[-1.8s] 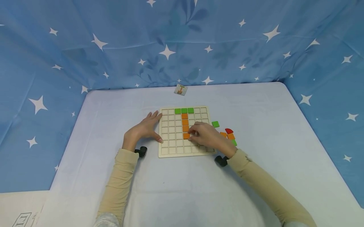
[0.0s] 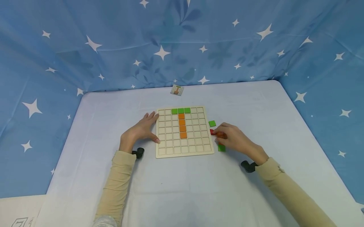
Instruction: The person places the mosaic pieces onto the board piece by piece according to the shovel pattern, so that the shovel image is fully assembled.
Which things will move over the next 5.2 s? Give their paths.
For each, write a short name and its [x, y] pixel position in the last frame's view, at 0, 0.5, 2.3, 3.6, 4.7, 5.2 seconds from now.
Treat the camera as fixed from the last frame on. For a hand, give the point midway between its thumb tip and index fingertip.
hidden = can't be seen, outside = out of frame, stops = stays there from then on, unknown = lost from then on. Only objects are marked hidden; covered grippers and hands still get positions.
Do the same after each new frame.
orange square tile: [220, 134] [219, 134] [216, 132] [197, 134] [190, 135] [190, 135]
right hand: [217, 137] [221, 136] [220, 132] [200, 134] [193, 136] [195, 137]

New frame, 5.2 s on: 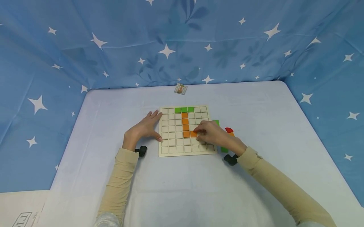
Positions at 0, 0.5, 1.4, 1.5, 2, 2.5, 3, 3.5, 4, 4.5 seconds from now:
orange square tile: hidden hidden hidden hidden [225, 141] [225, 141] [223, 142] [219, 141] [213, 138] [206, 137]
right hand: [198, 136] [206, 137] [222, 140] [223, 141] [226, 143] [227, 144] [225, 141] [222, 140] [219, 139] [211, 138]

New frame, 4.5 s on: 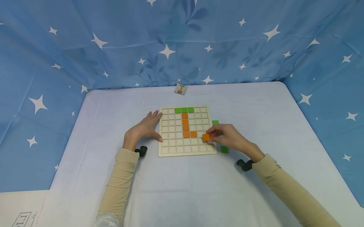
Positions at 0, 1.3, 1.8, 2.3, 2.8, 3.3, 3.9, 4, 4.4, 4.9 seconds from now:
orange square tile: [206, 137] [190, 134] [184, 134] [181, 135] stops
right hand: [211, 138] [194, 135] [188, 135] [183, 135] [182, 136] [183, 136] [188, 135] [190, 135] [198, 136] [210, 138]

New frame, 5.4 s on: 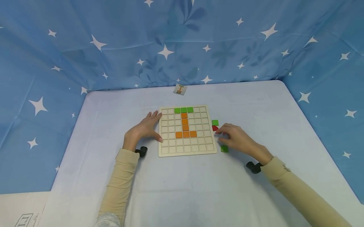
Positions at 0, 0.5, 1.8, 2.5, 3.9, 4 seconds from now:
orange square tile: [231, 135] [231, 134] [229, 134] [224, 135] [208, 133] [206, 134]
right hand: [220, 138] [229, 137] [232, 135] [228, 134] [213, 135] [211, 135]

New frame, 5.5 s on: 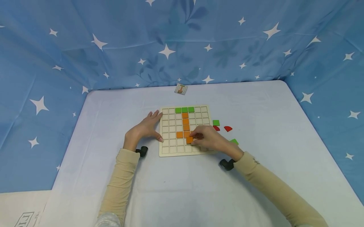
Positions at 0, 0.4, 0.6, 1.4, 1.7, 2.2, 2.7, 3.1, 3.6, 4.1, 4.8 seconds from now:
right hand: [194, 141] [191, 142] [191, 143] [192, 143] [198, 141] [210, 140] [221, 134] [222, 124] stops

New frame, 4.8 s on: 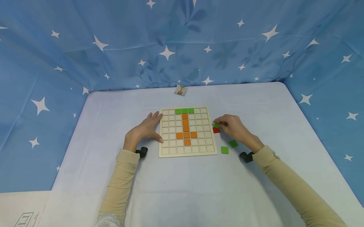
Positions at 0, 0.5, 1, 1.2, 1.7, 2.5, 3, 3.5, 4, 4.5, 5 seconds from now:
green square tile: [216, 125] [218, 126] [214, 128] [212, 130] [205, 137] [196, 141] stops
right hand: [219, 124] [223, 125] [220, 129] [217, 132] [211, 138] [201, 142] [198, 143] [198, 143] [202, 142] [210, 143] [219, 144]

